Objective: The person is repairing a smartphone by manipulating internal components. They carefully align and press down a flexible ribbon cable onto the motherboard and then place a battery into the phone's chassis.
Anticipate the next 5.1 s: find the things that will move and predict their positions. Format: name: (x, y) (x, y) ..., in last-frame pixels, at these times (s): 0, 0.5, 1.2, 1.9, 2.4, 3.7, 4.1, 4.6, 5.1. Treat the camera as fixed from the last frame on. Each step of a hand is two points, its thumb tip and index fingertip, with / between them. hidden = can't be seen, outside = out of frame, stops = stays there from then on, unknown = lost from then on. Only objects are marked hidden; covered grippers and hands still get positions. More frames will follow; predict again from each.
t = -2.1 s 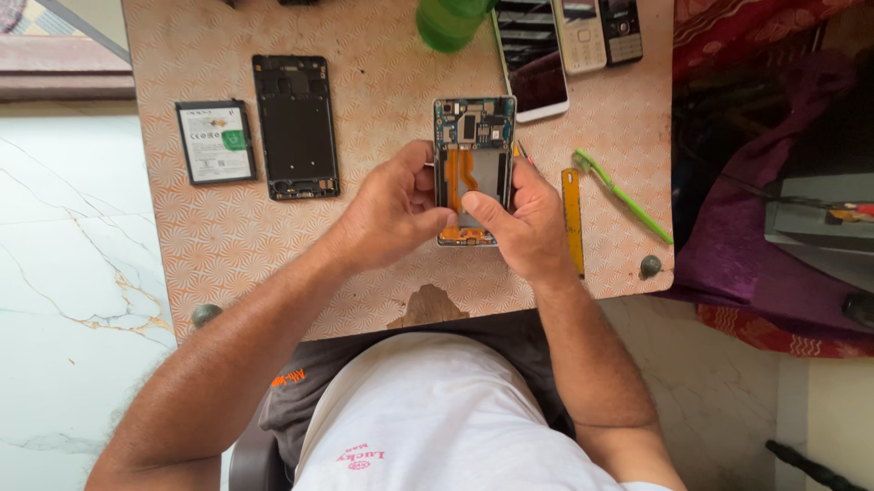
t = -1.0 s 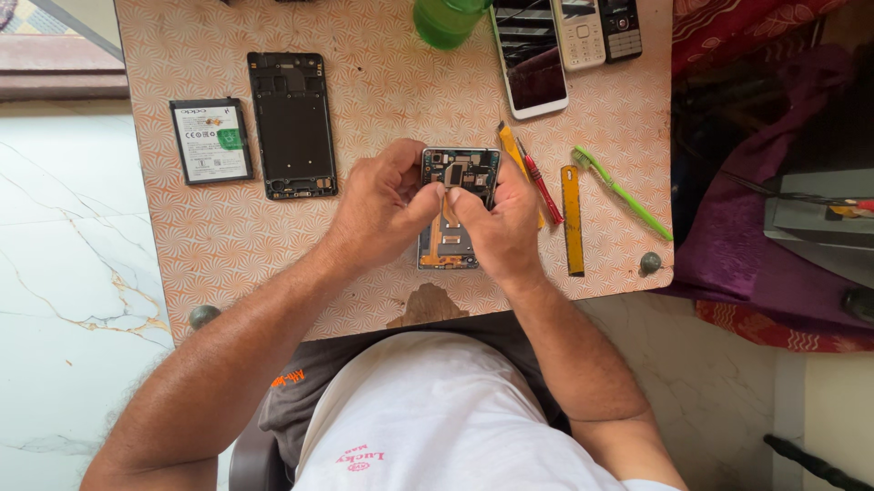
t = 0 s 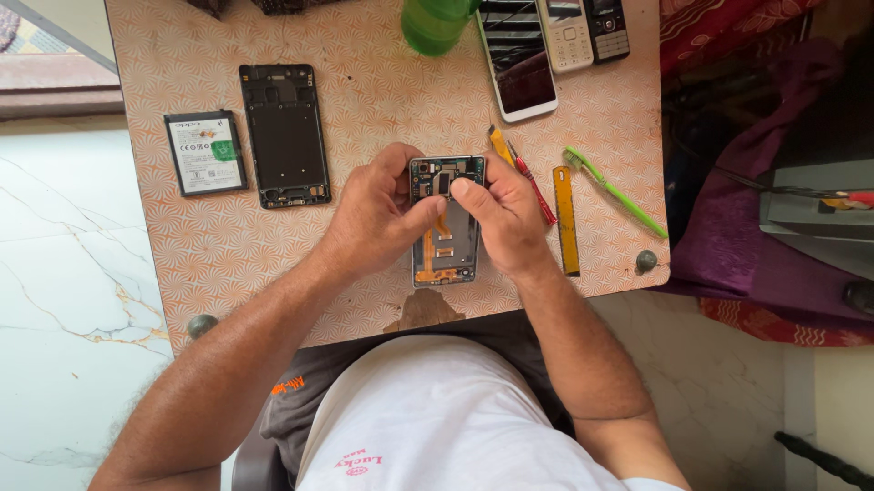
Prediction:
opened smartphone chassis with exposed motherboard: (447, 220) (447, 228) (432, 205) (484, 220) (428, 192) (401, 199) (405, 274) (382, 240) (398, 247)
left hand: (439, 202)/(427, 175) (427, 177)/(430, 192) (388, 151)/(403, 159) (477, 209)/(471, 192) (412, 192)/(411, 174) (394, 201)/(392, 172) (419, 215)/(419, 179) (380, 209)/(364, 184) (246, 180)/(157, 158)
right hand: (464, 184)/(454, 182) (472, 163)/(468, 192) (481, 270)/(458, 196) (534, 245)/(528, 214) (545, 205)/(547, 196) (458, 203)/(472, 196) (282, 219)/(262, 191) (319, 162)/(315, 138) (453, 232)/(459, 230)

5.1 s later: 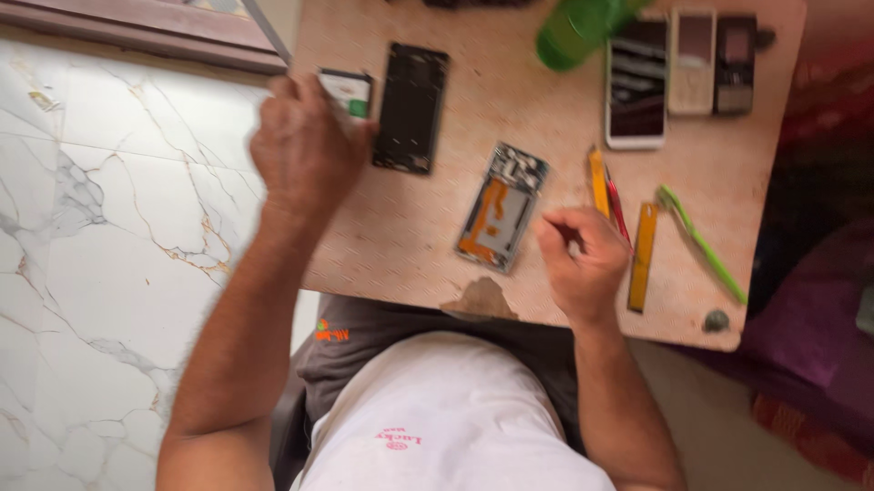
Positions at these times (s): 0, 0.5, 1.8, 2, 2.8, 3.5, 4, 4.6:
opened smartphone chassis with exposed motherboard: (503, 207) (503, 207) (507, 184) (510, 180) (526, 176) stops
phone battery with white label and green tab: (348, 100) (308, 100) (528, 235) (524, 229) (591, 183) (547, 199) (528, 205) (526, 203)
left hand: (371, 128)/(311, 88) (326, 106)/(284, 94) (503, 186)/(472, 151) (500, 169)/(481, 157) (507, 173)/(524, 162) (504, 176)/(523, 169) (507, 174)/(528, 167) (503, 171)/(530, 159)
right hand: (543, 219)/(550, 219) (541, 228)/(550, 228) (553, 236)/(542, 232) (552, 232)/(542, 228) (621, 191)/(628, 166) (568, 206)/(590, 173) (549, 209)/(565, 180) (545, 202)/(561, 175)

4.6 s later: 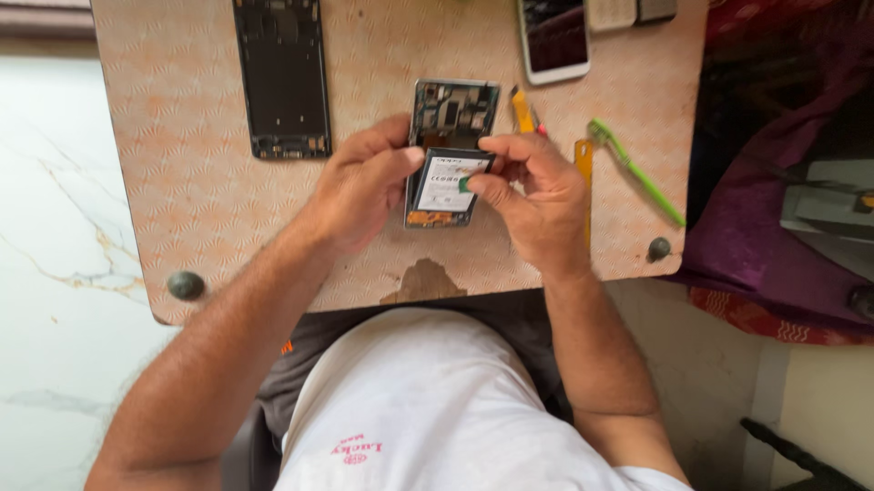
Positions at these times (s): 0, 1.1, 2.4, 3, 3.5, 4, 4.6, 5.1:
phone battery with white label and green tab: (452, 181) (449, 175) (457, 219) (450, 171) (445, 173) (448, 173) stops
left hand: (417, 154)/(447, 131) (428, 195)/(448, 138) (393, 142)/(443, 129) (432, 188)/(450, 135) (433, 186)/(448, 141) (437, 177)/(450, 133) (438, 201)/(443, 89) (442, 190)/(450, 115)
right hand: (471, 181)/(485, 146) (468, 176)/(489, 141) (480, 230)/(503, 226) (471, 175)/(492, 138) (465, 177)/(493, 138) (453, 206)/(501, 121) (449, 209)/(501, 142) (478, 174)/(514, 121)

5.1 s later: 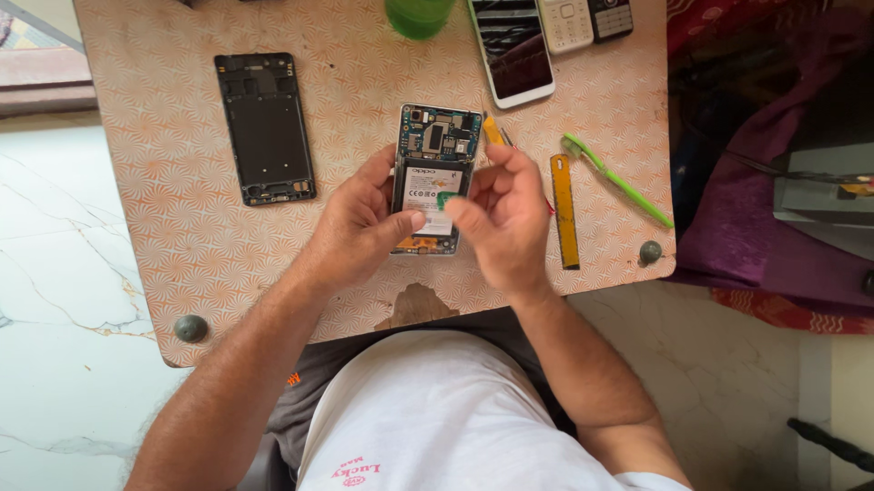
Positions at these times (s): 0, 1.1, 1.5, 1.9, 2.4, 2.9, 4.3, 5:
opened smartphone chassis with exposed motherboard: (433, 180) (442, 188) (443, 189) (444, 188) (440, 189) (441, 190) (438, 197) (428, 178)
phone battery with white label and green tab: (430, 199) (438, 208) (437, 209) (438, 207) (437, 209) (436, 210) (433, 218) (429, 194)
left hand: (423, 221)/(424, 149) (427, 222)/(426, 159) (427, 226)/(431, 163) (429, 227)/(431, 162) (428, 223)/(429, 161) (426, 227)/(430, 167) (422, 235)/(429, 178) (404, 196)/(422, 155)
right hand: (453, 203)/(485, 149) (466, 179)/(470, 158) (471, 171)/(472, 165) (472, 167)/(475, 170) (463, 178)/(465, 167) (466, 175)/(464, 168) (471, 209)/(490, 173) (442, 222)/(472, 186)

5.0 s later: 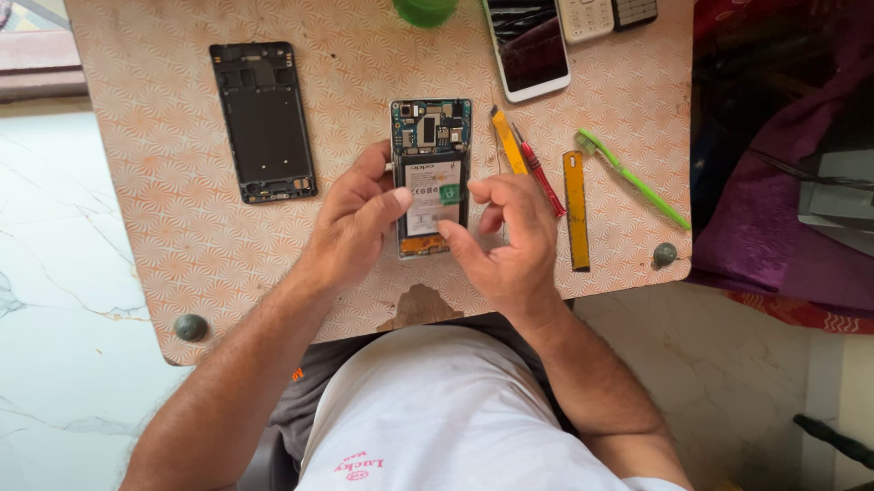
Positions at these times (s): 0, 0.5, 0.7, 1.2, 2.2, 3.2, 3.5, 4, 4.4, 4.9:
opened smartphone chassis with exposed motherboard: (432, 177) (430, 177) (425, 177) (426, 179) (425, 199) (425, 214) (424, 218) (422, 200) (427, 193) (421, 202)
phone battery with white label and green tab: (433, 195) (430, 196) (426, 195) (436, 203) (463, 277) stops
left hand: (406, 197)/(426, 153) (411, 198)/(427, 159) (410, 196)/(423, 156) (398, 178)/(423, 157) (419, 200)/(417, 159) (441, 210)/(407, 150) (443, 211)/(405, 168) (440, 197)/(387, 152) stops
right hand: (445, 225)/(478, 189) (440, 207)/(459, 183) (438, 196)/(451, 180) (456, 202)/(464, 205) (491, 182)/(472, 180) (477, 209)/(470, 193) (479, 211)/(477, 192) (468, 196)/(473, 181) (469, 193)/(475, 186) (458, 193)/(470, 188)

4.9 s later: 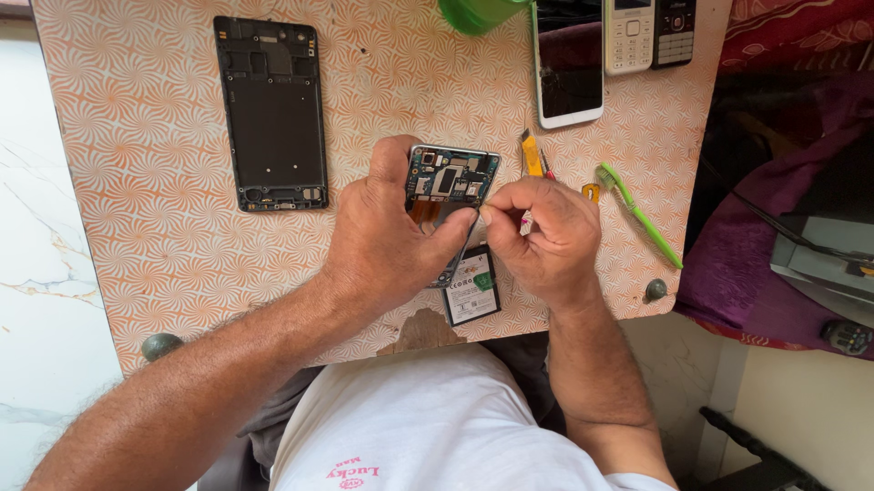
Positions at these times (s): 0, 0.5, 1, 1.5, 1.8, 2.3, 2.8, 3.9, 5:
left hand: (466, 212)/(418, 150) (463, 215)/(420, 150) (469, 222)/(428, 162) (468, 207)/(419, 165) (468, 206)/(418, 167) (440, 196)/(426, 152) (442, 199)/(428, 157) (452, 197)/(431, 135) (447, 200)/(426, 132)
right hand: (484, 207)/(499, 204) (480, 207)/(499, 205) (503, 214)/(508, 202) (505, 210)/(506, 183) (503, 212)/(505, 183) (504, 208)/(508, 178) (506, 209)/(507, 180) (494, 186)/(499, 186) (484, 200)/(507, 191)

